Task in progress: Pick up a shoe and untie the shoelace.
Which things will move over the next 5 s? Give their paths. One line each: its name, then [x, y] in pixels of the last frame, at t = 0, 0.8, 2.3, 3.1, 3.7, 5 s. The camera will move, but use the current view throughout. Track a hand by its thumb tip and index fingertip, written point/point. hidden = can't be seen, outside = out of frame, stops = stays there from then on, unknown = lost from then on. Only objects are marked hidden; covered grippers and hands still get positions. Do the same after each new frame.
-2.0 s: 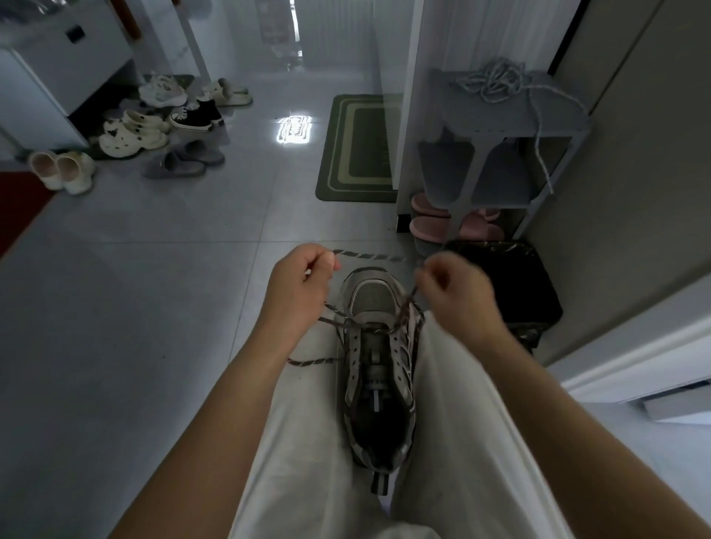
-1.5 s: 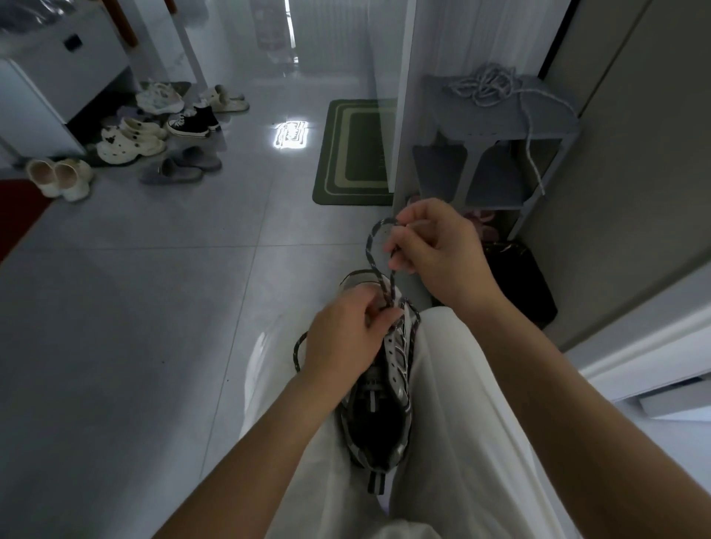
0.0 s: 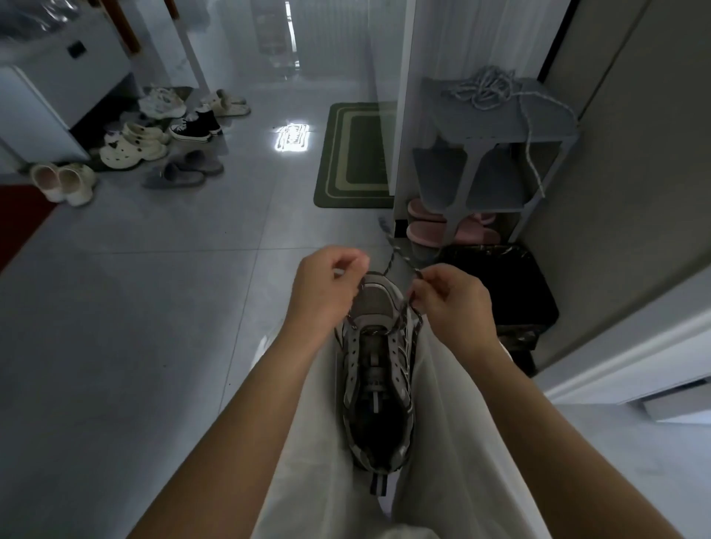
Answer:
dark striped shoelace: [397, 253] [404, 312] [336, 258] [323, 283] [317, 223] [333, 242]
left hand: [364, 255]/[366, 255] [360, 318]/[349, 319] [339, 308]/[349, 304] [320, 274]/[332, 274] [219, 190]/[234, 194] [275, 178]/[281, 200]
right hand: [418, 282]/[412, 287] [423, 294]/[415, 300] [335, 242]/[333, 248] [350, 289]/[351, 302] [391, 263]/[389, 264] [440, 258]/[438, 274]

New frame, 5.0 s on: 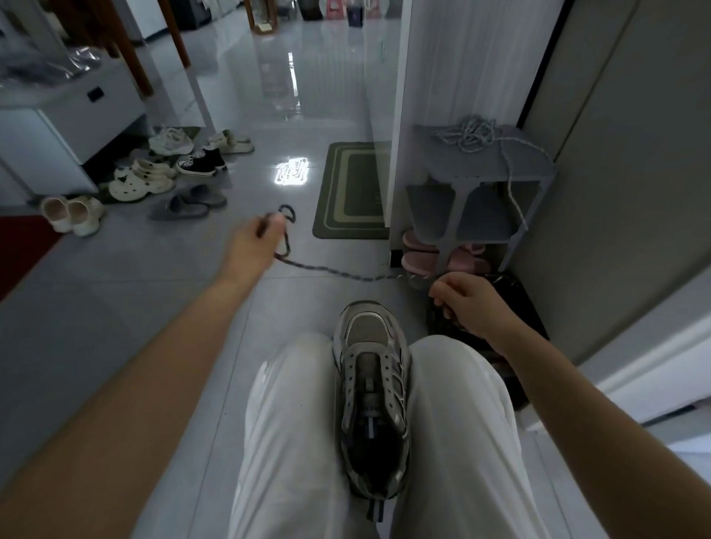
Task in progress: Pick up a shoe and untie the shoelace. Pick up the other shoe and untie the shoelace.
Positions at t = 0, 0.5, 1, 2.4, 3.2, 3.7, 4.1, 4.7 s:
grey sneaker: [372, 398] [372, 398] [372, 398] [401, 375] [397, 370] [395, 359] [401, 382] hidden
grey sneaker: hidden hidden hidden [344, 345] [344, 363] [355, 350] [364, 334] [378, 391]
dark striped shoelace: [333, 270] [407, 276] [460, 279] hidden hidden hidden hidden hidden
dark striped shoelace: hidden hidden hidden [344, 343] [342, 352] [353, 337] [362, 311] [375, 359]
left hand: [282, 213]/[286, 232] [399, 254]/[400, 267] [453, 264]/[460, 260] [375, 382]/[364, 390] [335, 383]/[329, 376] [336, 363]/[337, 367] [343, 344]/[344, 346] [354, 408]/[355, 410]
right hand: [432, 285]/[430, 300] [421, 250]/[423, 245] [451, 278]/[451, 284] [418, 376]/[421, 364] [403, 363]/[412, 367] [393, 362]/[399, 358] [370, 344]/[384, 341] [392, 411]/[395, 395]

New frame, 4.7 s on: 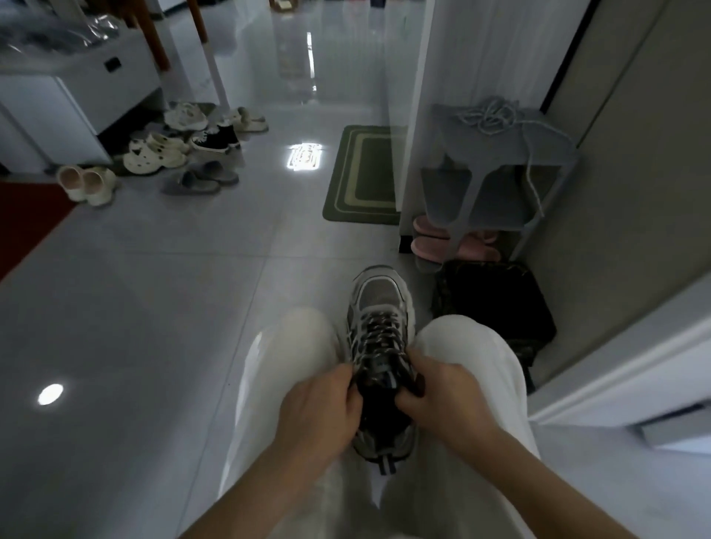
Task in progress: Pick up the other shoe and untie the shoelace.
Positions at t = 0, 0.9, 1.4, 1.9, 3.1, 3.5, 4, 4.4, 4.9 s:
grey sneaker: [381, 362] [385, 375] [383, 380] [374, 382] [381, 377] stops
dark striped shoelace: [380, 331] [388, 342] [384, 354] [376, 352] [385, 347] [386, 340] [384, 339] [386, 340] [392, 338]
left hand: [356, 378]/[357, 380] [368, 389]/[365, 361] [377, 367]/[362, 379] [328, 352]/[311, 384] [385, 374]/[386, 371] [413, 379]/[392, 369] [409, 385]/[391, 366] [405, 391]/[379, 370] [402, 392]/[382, 356]
right hand: [393, 384]/[398, 369] [395, 401]/[393, 369] [390, 431]/[400, 397] [396, 396]/[410, 387] [404, 357]/[409, 368] [396, 339]/[402, 350] [401, 343]/[405, 349] [406, 360]/[414, 365] [403, 365]/[408, 371]

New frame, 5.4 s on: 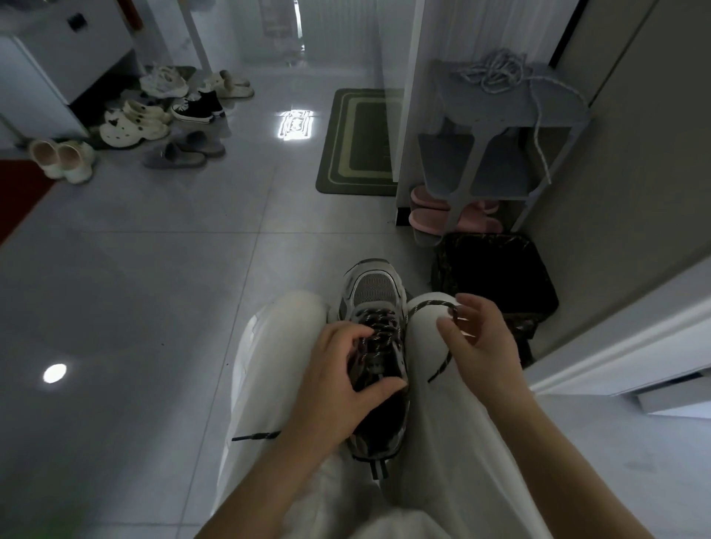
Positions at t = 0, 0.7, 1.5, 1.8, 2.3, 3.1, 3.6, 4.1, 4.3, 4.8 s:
dark striped shoelace: [391, 320] [373, 323] [366, 327] [366, 328] [360, 330] [358, 329] [359, 328] [374, 329] [379, 329] [380, 330]
left hand: [400, 377]/[377, 335] [357, 332]/[351, 339] [334, 325]/[337, 336] [358, 361]/[353, 344] [354, 347]/[347, 346] [315, 333]/[320, 340] [306, 326]/[313, 336] [351, 339]/[359, 319] [362, 372]/[382, 386] [377, 351]/[378, 344]
right hand: [438, 318]/[452, 297] [371, 372]/[378, 359] [361, 383]/[370, 378] [368, 364]/[371, 359] [361, 383]/[363, 383] [375, 360]/[372, 361] [375, 364]/[373, 360] [405, 335]/[399, 336] [411, 382]/[401, 406] [391, 333]/[397, 337]

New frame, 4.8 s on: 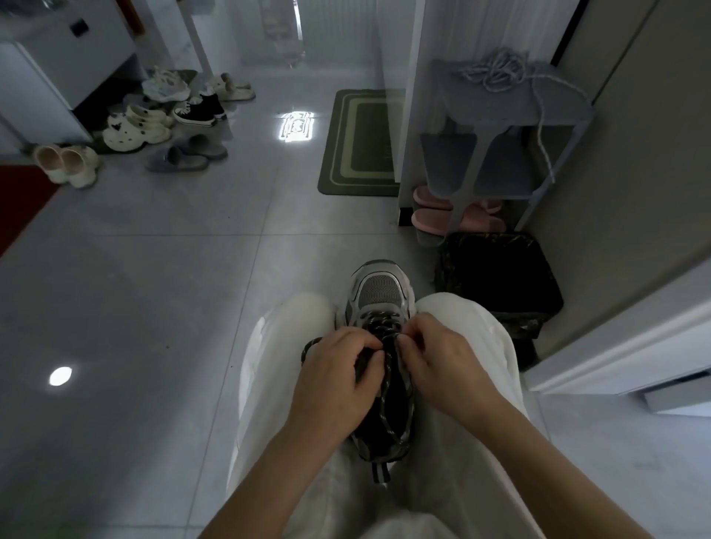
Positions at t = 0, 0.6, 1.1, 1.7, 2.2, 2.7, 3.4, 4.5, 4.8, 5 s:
dark striped shoelace: [386, 331] [388, 331] [388, 328] [400, 325] [414, 311] [414, 308] [422, 305] [397, 323] [387, 325] [386, 325]
left hand: [383, 353]/[384, 345] [403, 366]/[393, 345] [383, 367]/[381, 356] [390, 358]/[392, 341] [414, 345]/[405, 331] [417, 332]/[414, 327] [410, 388]/[403, 343] [361, 356]/[364, 350] [357, 336]/[359, 342] [361, 325]/[364, 337]
right hand: [396, 334]/[402, 339] [394, 351]/[402, 350] [391, 353]/[403, 347] [398, 355]/[413, 355] [433, 308]/[434, 313] [405, 356]/[409, 352] [451, 312]/[449, 318] [425, 333]/[431, 369] [429, 331]/[425, 349] [424, 327]/[423, 336]

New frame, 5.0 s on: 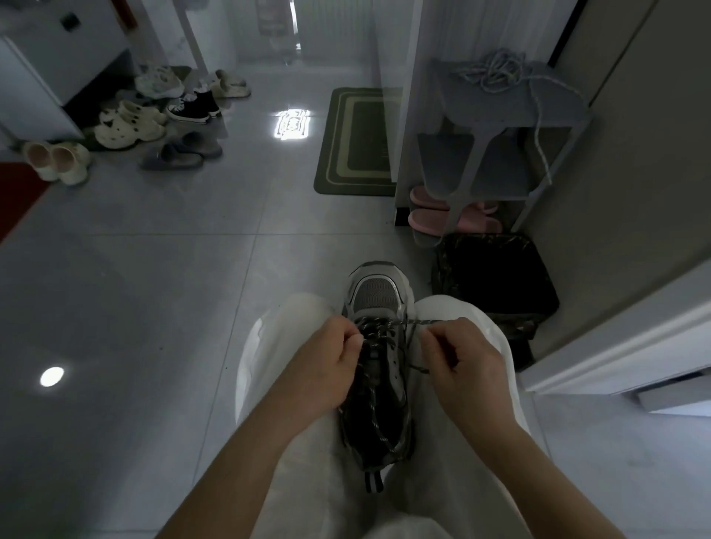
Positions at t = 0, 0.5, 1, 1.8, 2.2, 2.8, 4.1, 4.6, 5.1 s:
dark striped shoelace: [383, 329] [369, 343] [373, 325] [376, 320] [375, 327] [368, 321] [369, 324] [382, 328] [376, 324]
left hand: [358, 329]/[361, 341] [350, 359]/[350, 358] [352, 333]/[351, 341] [361, 298]/[363, 306] [354, 344]/[356, 341] [369, 347]/[357, 337] [328, 332]/[317, 350] [379, 346]/[379, 334] [363, 346]/[354, 351]
right hand: [422, 331]/[421, 340] [369, 372]/[397, 345] [394, 338]/[401, 335] [382, 329]/[402, 318] [403, 329]/[398, 330] [414, 335]/[408, 331] [399, 339]/[396, 327] [394, 335]/[398, 336] [393, 311]/[398, 318]

